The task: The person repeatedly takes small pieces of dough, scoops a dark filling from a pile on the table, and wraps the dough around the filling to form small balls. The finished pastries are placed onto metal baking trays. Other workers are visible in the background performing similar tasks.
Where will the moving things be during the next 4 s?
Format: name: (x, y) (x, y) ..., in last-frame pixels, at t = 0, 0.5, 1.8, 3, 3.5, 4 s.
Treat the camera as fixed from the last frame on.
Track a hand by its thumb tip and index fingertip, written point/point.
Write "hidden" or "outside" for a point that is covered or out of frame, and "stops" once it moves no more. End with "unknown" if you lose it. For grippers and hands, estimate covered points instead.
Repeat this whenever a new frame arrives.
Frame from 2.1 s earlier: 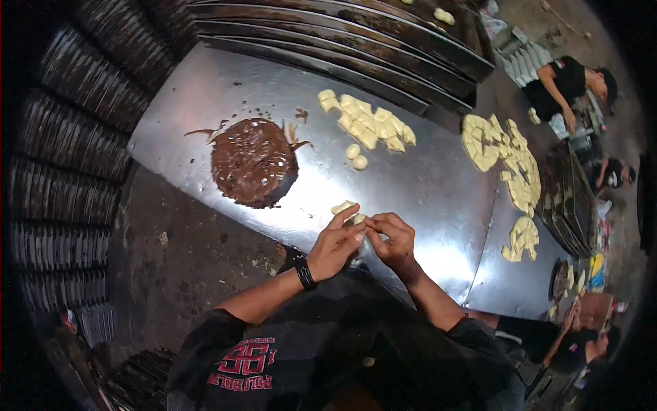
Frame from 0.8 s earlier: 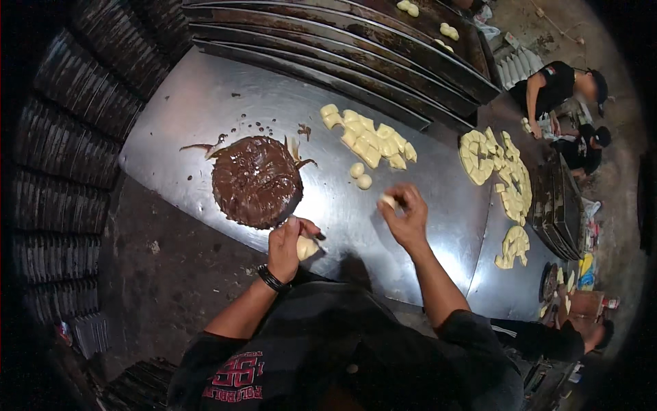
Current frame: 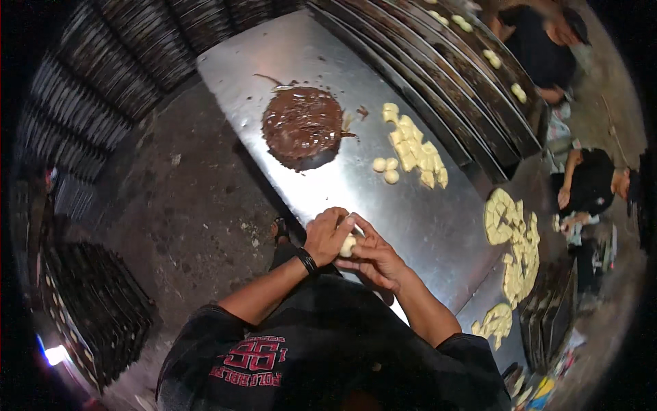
small dough piece: (348, 246) (289, 140) (363, 231) (406, 227) (402, 184) (382, 179)
left hand: (349, 220)/(345, 216) (266, 186)/(275, 187) (357, 232)/(364, 225) (314, 236)/(322, 235) (318, 194)/(328, 196) (320, 201)/(330, 202)
right hand: (352, 246)/(350, 217) (296, 143)/(288, 136) (372, 229)/(370, 220) (401, 226)/(404, 220) (390, 179)/(405, 172) (430, 183)/(431, 184)

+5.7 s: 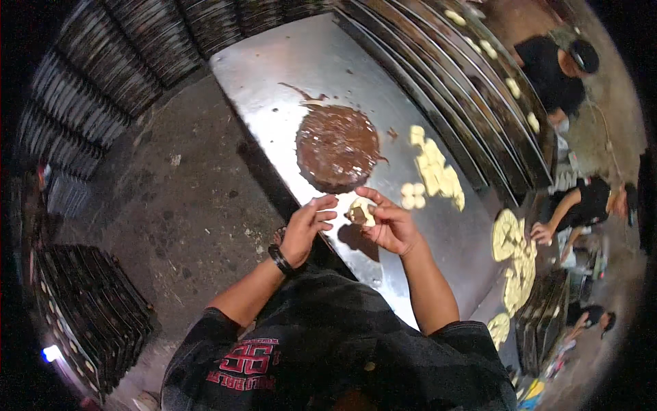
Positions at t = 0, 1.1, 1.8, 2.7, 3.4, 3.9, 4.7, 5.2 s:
small dough piece: (360, 212) (415, 263) (421, 246) (420, 228) stops
small dough piece: (459, 200) (459, 200) (459, 200) (458, 198) (388, 274) (335, 161) (399, 254) (401, 246)
left hand: (314, 202)/(332, 199) (395, 274)/(400, 273) (350, 264)/(355, 263) (350, 217)/(355, 218) (388, 239)/(386, 223) (288, 202)/(292, 196) (381, 244)/(387, 242) (387, 246)/(391, 240)
right hand: (375, 209)/(359, 191) (401, 281)/(405, 269) (414, 250)/(415, 245) (459, 200)/(462, 194) (395, 271)/(390, 239) (342, 172)/(334, 164) (403, 259)/(394, 239) (397, 247)/(398, 235)

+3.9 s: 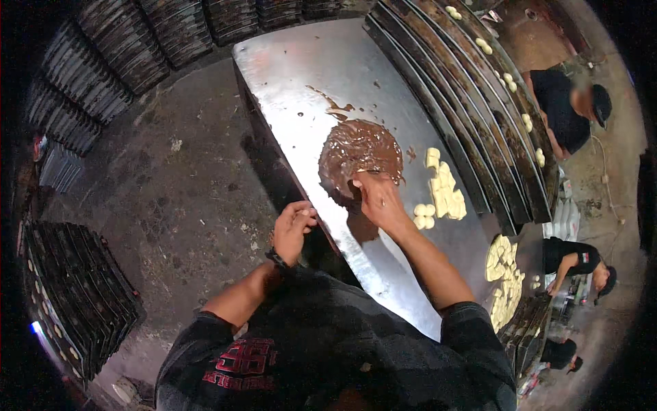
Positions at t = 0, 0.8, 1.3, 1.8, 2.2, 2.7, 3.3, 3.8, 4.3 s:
small dough piece: (361, 178) (412, 272) (415, 265) (419, 292) (413, 301) (425, 298) (435, 251) stops
small dough piece: (443, 209) (443, 209) (443, 209) (443, 209) (443, 209) (443, 209) (443, 209) (441, 220) (433, 299)
left hand: (305, 211)/(309, 205) (393, 260)/(397, 258) (401, 263)/(402, 257) (404, 277)/(405, 277) (394, 268)/(393, 262) (378, 259)/(382, 256) (365, 232)/(371, 235) (386, 266)/(388, 267) (424, 267)/(424, 256)
right hand: (363, 188)/(356, 178) (411, 276)/(404, 256) (407, 263)/(409, 253) (400, 304)/(403, 300) (397, 300)/(397, 294) (414, 287)/(416, 286) (438, 229)/(436, 234) (429, 222)/(437, 214) (414, 292)/(418, 274)

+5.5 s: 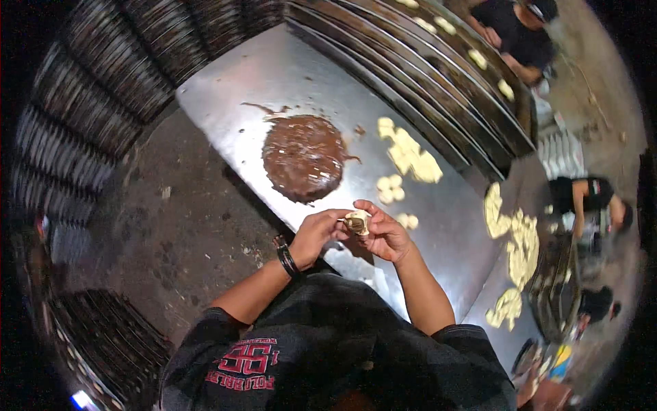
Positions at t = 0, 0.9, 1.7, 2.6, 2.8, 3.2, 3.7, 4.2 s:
small dough piece: (357, 222) (413, 259) (420, 248) (408, 209) stops
small dough piece: (434, 174) (434, 174) (434, 174) (437, 173) (435, 175) (449, 234) (343, 265) (300, 177)
left hand: (334, 212)/(350, 213) (378, 273)/(398, 267) (351, 264)/(357, 256) (316, 232)/(325, 226) (336, 247)/(342, 238) (389, 256)/(390, 245) (339, 221)/(334, 201) (261, 216)/(268, 211)
right hand: (371, 225)/(356, 204) (409, 271)/(407, 264) (408, 248)/(411, 243) (438, 180)/(454, 160) (434, 180)/(442, 159) (444, 236)/(448, 229) (348, 265)/(330, 236) (314, 185)/(307, 177)

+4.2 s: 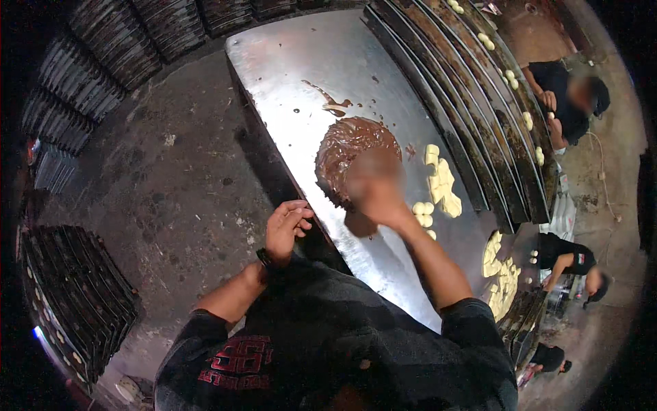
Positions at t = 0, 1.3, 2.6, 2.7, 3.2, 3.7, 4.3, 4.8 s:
small dough piece: (426, 247) (426, 247) (426, 247) (426, 247) (423, 238) (488, 59) (497, 71) (497, 71)
small dough piece: (431, 235) (431, 235) (431, 235) (431, 235) (425, 243) (491, 69) (503, 80) (503, 80)
small dough piece: (431, 237) (431, 237) (431, 237) (431, 237) (424, 234) (492, 48) (501, 70) (501, 70)
small dough piece: (357, 185) (406, 258) (421, 282) (431, 252) (423, 239) (465, 173) (507, 80) (507, 80)
left hand: (297, 209)/(304, 204) (403, 271)/(413, 257) (347, 277)/(352, 270) (352, 271)/(355, 265) (319, 210)/(325, 208) (309, 135)/(317, 134) (314, 150)/(323, 148) (383, 257)/(389, 251)
right hand: (361, 194)/(356, 182) (405, 262)/(412, 252) (424, 274)/(424, 274) (438, 243)/(435, 245) (413, 240)/(424, 235) (498, 49)/(496, 49) (497, 92)/(487, 85) (400, 222)/(418, 197)

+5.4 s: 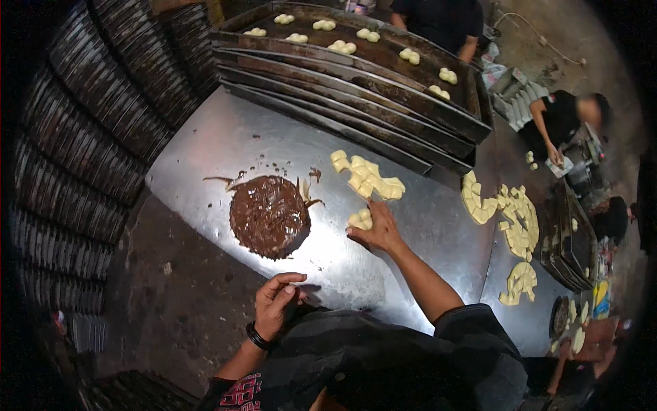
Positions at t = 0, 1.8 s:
small dough ball: (366, 223) (419, 52)
small dough piece: (358, 227) (417, 57)
small dough ball: (364, 214) (407, 46)
small dough ball: (354, 220) (405, 52)
left hand: (290, 287)/(298, 278) (317, 107)/(325, 109)
right hand: (352, 232)/(370, 202) (494, 94)/(493, 82)

